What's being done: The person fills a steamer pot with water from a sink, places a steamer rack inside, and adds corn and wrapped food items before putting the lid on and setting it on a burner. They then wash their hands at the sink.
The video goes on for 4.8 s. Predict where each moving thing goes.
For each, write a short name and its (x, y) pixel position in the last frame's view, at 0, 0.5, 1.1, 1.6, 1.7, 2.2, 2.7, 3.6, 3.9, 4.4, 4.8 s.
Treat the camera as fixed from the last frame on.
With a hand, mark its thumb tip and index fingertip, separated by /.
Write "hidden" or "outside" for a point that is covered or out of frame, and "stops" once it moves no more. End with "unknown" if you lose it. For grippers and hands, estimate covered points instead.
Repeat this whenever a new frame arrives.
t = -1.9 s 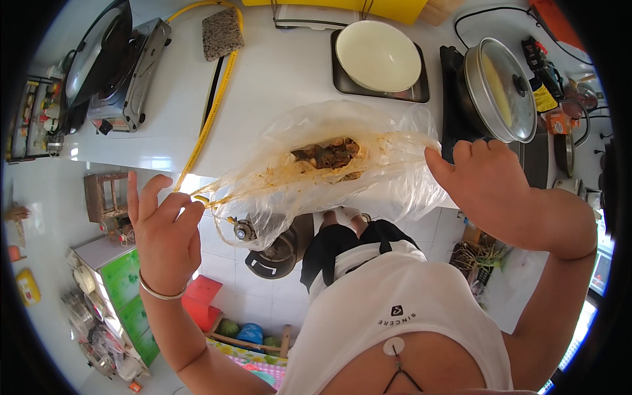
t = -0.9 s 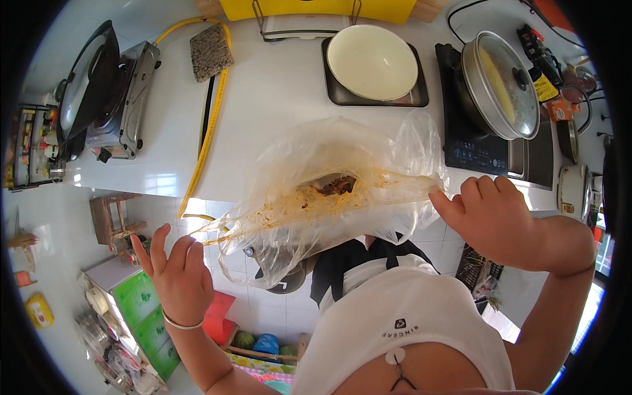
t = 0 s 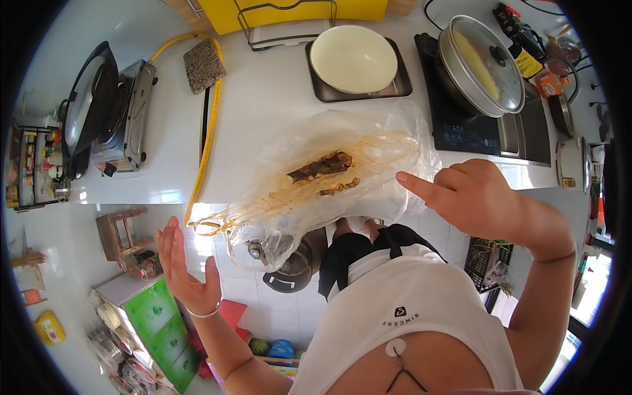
metal faucet lever: hidden hidden hidden (538, 79) (538, 79) (538, 79) (524, 71) (519, 73) stops
left hand: (205, 254)/(181, 226) (314, 280)/(293, 263) (500, 216)/(502, 215) (493, 172)/(501, 184) (492, 164)/(501, 180) (517, 152)/(519, 169) (547, 136)/(543, 135) (526, 126)/(520, 131) (519, 137)/(513, 142) (526, 141)/(521, 144) (535, 121)/(531, 126)
right hand: (447, 200)/(406, 176) (506, 206)/(491, 186) (544, 219)/(535, 211) (554, 190)/(547, 181) (555, 178)/(547, 169) (543, 123)/(546, 110) (524, 77)/(523, 72) (559, 87)/(553, 87) (563, 73)/(557, 73) (563, 73)/(556, 73) (551, 115)/(542, 112)

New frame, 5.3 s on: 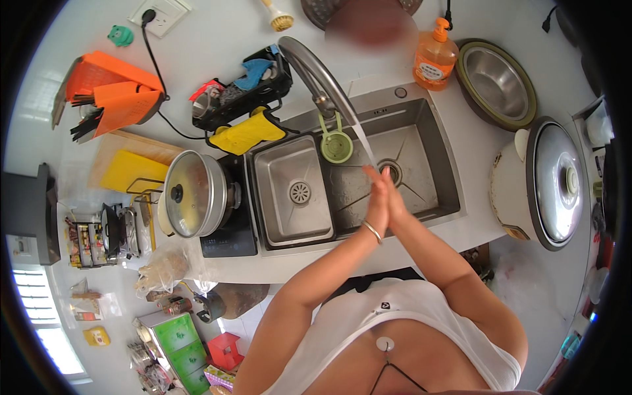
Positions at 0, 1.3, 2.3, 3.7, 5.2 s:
left hand: (374, 181)/(376, 172) (381, 199)/(380, 178) (367, 152)/(380, 156) (382, 156)/(381, 156) (385, 187)/(382, 186)
right hand: (383, 175)/(369, 173) (385, 167)/(373, 177) (370, 154)/(361, 161) (378, 158)/(369, 163) (402, 177)/(402, 180)

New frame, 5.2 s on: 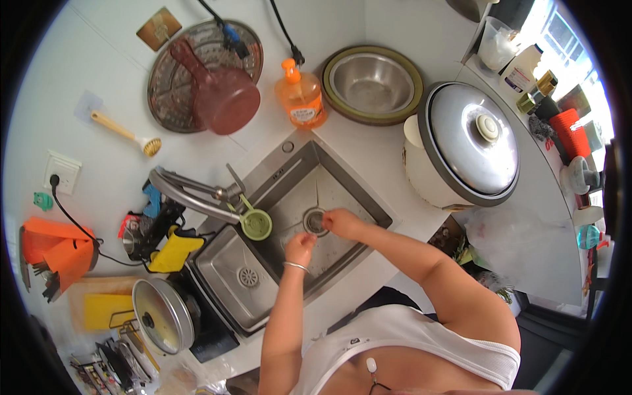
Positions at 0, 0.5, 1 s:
left hand: (315, 238)/(313, 237) (326, 264)/(310, 254) (329, 245)/(318, 236)
right hand: (325, 222)/(327, 224) (337, 242)/(337, 230) (355, 217)/(355, 203)

